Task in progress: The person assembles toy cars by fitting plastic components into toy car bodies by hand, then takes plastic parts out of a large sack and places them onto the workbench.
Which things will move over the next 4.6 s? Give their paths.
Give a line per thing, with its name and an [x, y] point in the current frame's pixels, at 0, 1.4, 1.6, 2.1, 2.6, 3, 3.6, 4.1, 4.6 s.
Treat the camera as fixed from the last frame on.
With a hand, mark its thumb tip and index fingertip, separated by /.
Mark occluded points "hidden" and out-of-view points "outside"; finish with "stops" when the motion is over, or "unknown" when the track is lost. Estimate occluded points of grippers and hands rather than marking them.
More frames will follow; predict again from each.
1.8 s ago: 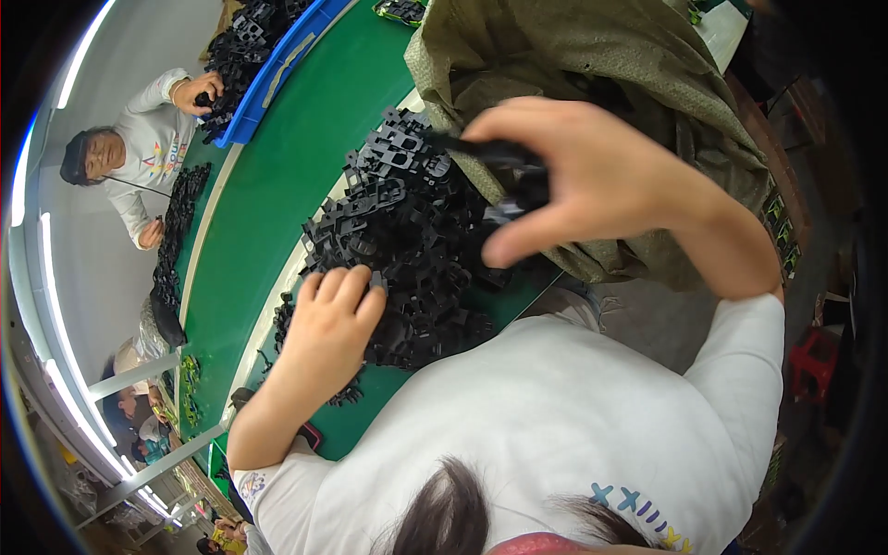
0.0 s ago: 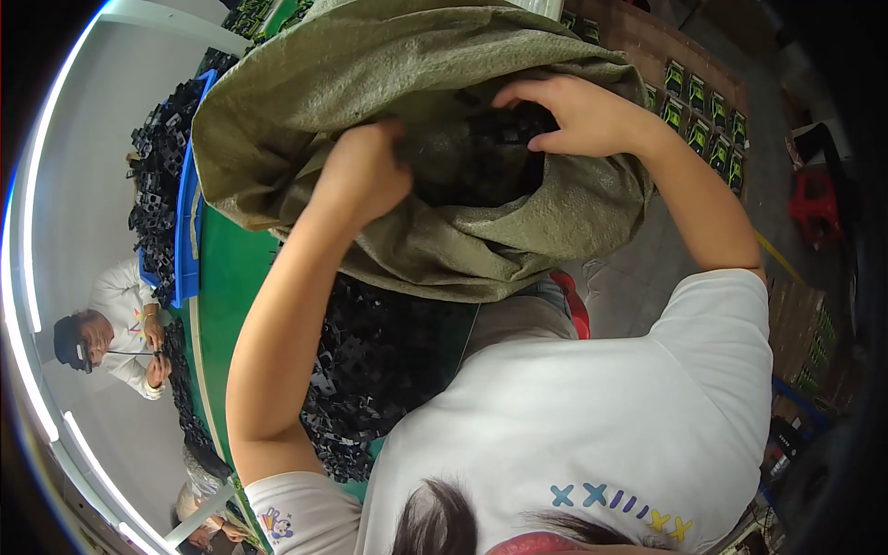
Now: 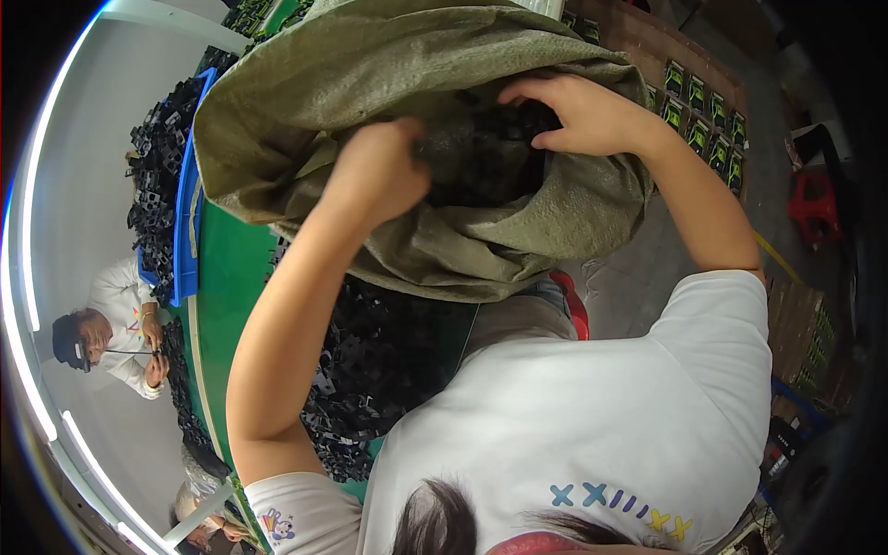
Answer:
bunch of black plastic parts: hidden [372, 100] [364, 96] [259, 368] hidden hidden hidden hidden hidden
bunch of black plastic parts: hidden [526, 43] [477, 17] [314, 256] hidden hidden hidden hidden hidden
left hand: [407, 165]/[413, 136] [375, 135]/[357, 102] [370, 105]/[364, 87] [266, 398]/[238, 364] [305, 414]/[275, 385] [287, 395]/[260, 365] [288, 399]/[263, 369] [302, 411]/[274, 382] [272, 415]/[252, 408]
right hand: [538, 141]/[502, 99] [512, 75]/[513, 54] [466, 39]/[473, 23] [317, 291]/[312, 259] [325, 252]/[306, 240] [462, 86]/[475, 75] [467, 93]/[464, 64] [477, 168]/[472, 159] [408, 275]/[414, 245]

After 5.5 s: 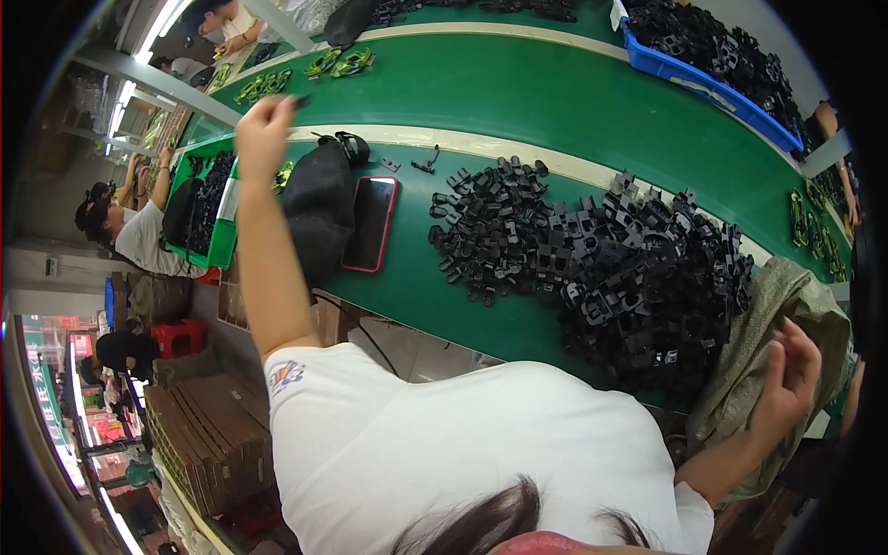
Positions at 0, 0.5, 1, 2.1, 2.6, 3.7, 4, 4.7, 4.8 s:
green woven sack: [770, 368] [770, 368] [746, 365] [766, 408] [756, 467] [727, 522] [701, 541] [640, 538] [643, 533]
handful of small black plastic parts: hidden hidden hidden [743, 430] [738, 465] hidden hidden hidden hidden
left hand: [286, 111]/[290, 113] [249, 141]/[237, 143] [737, 356]/[767, 350] [736, 428]/[748, 407] [746, 451]/[761, 451] [646, 521]/[645, 520] [604, 521]/[606, 519] [612, 510]/[627, 508] [620, 512]/[625, 507]
right hand: [771, 346]/[786, 338] [789, 444]/[794, 462] [757, 481]/[768, 483] [778, 515]/[791, 506] unknown

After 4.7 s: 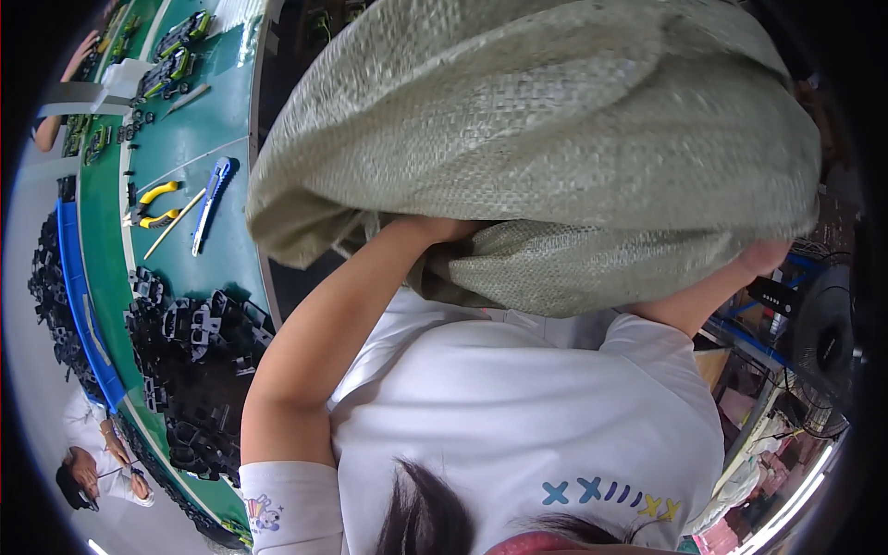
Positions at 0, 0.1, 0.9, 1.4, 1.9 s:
green woven sack: [534, 160] [522, 158] [530, 95] [498, 151] [473, 149]
left hand: [503, 213]/[502, 171] [501, 201]/[502, 174] [177, 291]/[148, 269] [495, 168]/[491, 141] [448, 142]/[430, 112]
right hand: [771, 186]/[786, 149] [769, 172]/[783, 137] [716, 68]/[719, 28] [697, 89]/[718, 25] [654, 56]/[671, 7]

